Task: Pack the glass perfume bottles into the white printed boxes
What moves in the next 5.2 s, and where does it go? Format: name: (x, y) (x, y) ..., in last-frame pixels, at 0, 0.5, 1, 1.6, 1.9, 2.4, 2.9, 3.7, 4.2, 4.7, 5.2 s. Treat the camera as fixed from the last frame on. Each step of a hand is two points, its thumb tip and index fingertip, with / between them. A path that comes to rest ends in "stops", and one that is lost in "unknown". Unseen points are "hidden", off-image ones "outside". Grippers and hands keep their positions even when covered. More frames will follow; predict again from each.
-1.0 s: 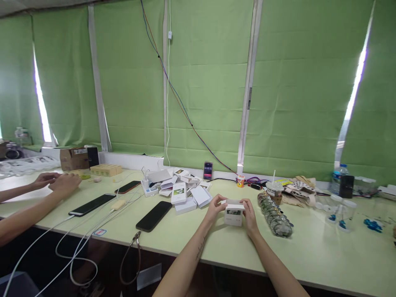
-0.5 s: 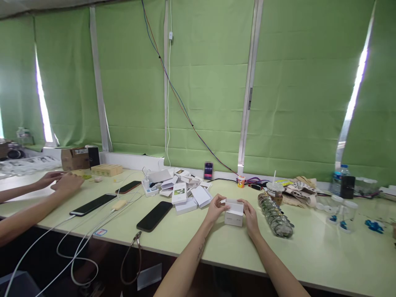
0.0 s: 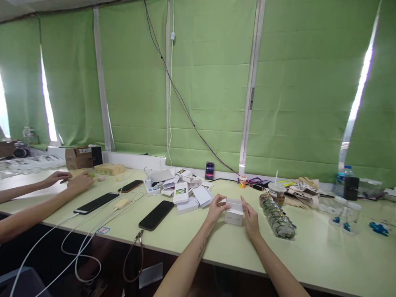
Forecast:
white printed box: (234, 214) (234, 209) (234, 206) stops
plain white cardboard insert: (203, 196) (203, 196) (202, 193) (202, 194) (205, 197) (210, 195) (249, 220) (245, 231) (246, 233) (246, 236) (249, 236)
left hand: (231, 206)/(225, 201) (212, 201)/(212, 192) (207, 201)/(201, 192) (198, 198)/(196, 194) (194, 193)/(195, 191) (194, 201)/(193, 193) (229, 225)/(232, 213) (232, 243)/(236, 225) (234, 248)/(239, 232) (236, 250)/(241, 234) (225, 216)/(229, 216)
right hand: (243, 204)/(240, 197) (239, 205)/(243, 193) (243, 204)/(242, 194) (246, 203)/(242, 194) (246, 203)/(248, 193) (246, 208)/(243, 202) (248, 225)/(242, 220) (251, 228)/(251, 220) (251, 229)/(255, 238) (251, 229)/(249, 230) (253, 228)/(250, 229)

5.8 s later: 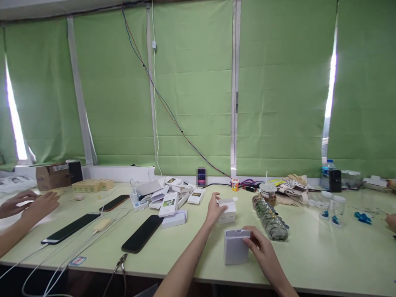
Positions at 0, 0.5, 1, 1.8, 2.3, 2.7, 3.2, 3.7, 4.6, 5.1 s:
white printed box: (226, 212) (225, 213) (224, 206) (221, 194) (221, 194) (221, 194) (223, 203) (225, 203) (223, 207) (225, 207)
plain white cardboard insert: (237, 247) (238, 198) (226, 190) (229, 182) (220, 176) (224, 178) (222, 189) (224, 198) stops
left hand: (227, 207)/(221, 195) (223, 210)/(224, 198) (224, 209)/(224, 198) (218, 192)/(216, 183) (217, 179)/(229, 178) (214, 176)/(222, 180) (224, 203)/(224, 195) (224, 204)/(224, 198) (221, 198)/(224, 204) (223, 207)/(219, 197)
right hand: (244, 236)/(241, 235) (250, 194)/(250, 194) (235, 184)/(234, 185) (236, 175)/(239, 181) (226, 171)/(227, 167) (227, 177)/(229, 180) (224, 190)/(225, 191) (230, 199)/(226, 195) (229, 204)/(226, 202) (233, 207)/(235, 198)

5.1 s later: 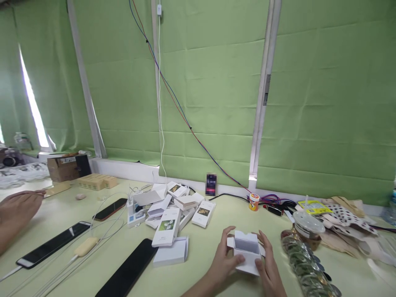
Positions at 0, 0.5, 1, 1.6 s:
left hand: (244, 258)/(237, 231) (245, 253)/(245, 241) (241, 251)/(234, 228) (227, 246)/(223, 224)
right hand: (258, 254)/(260, 233) (256, 249)/(261, 230) (253, 250)/(253, 235) (275, 249)/(267, 231)

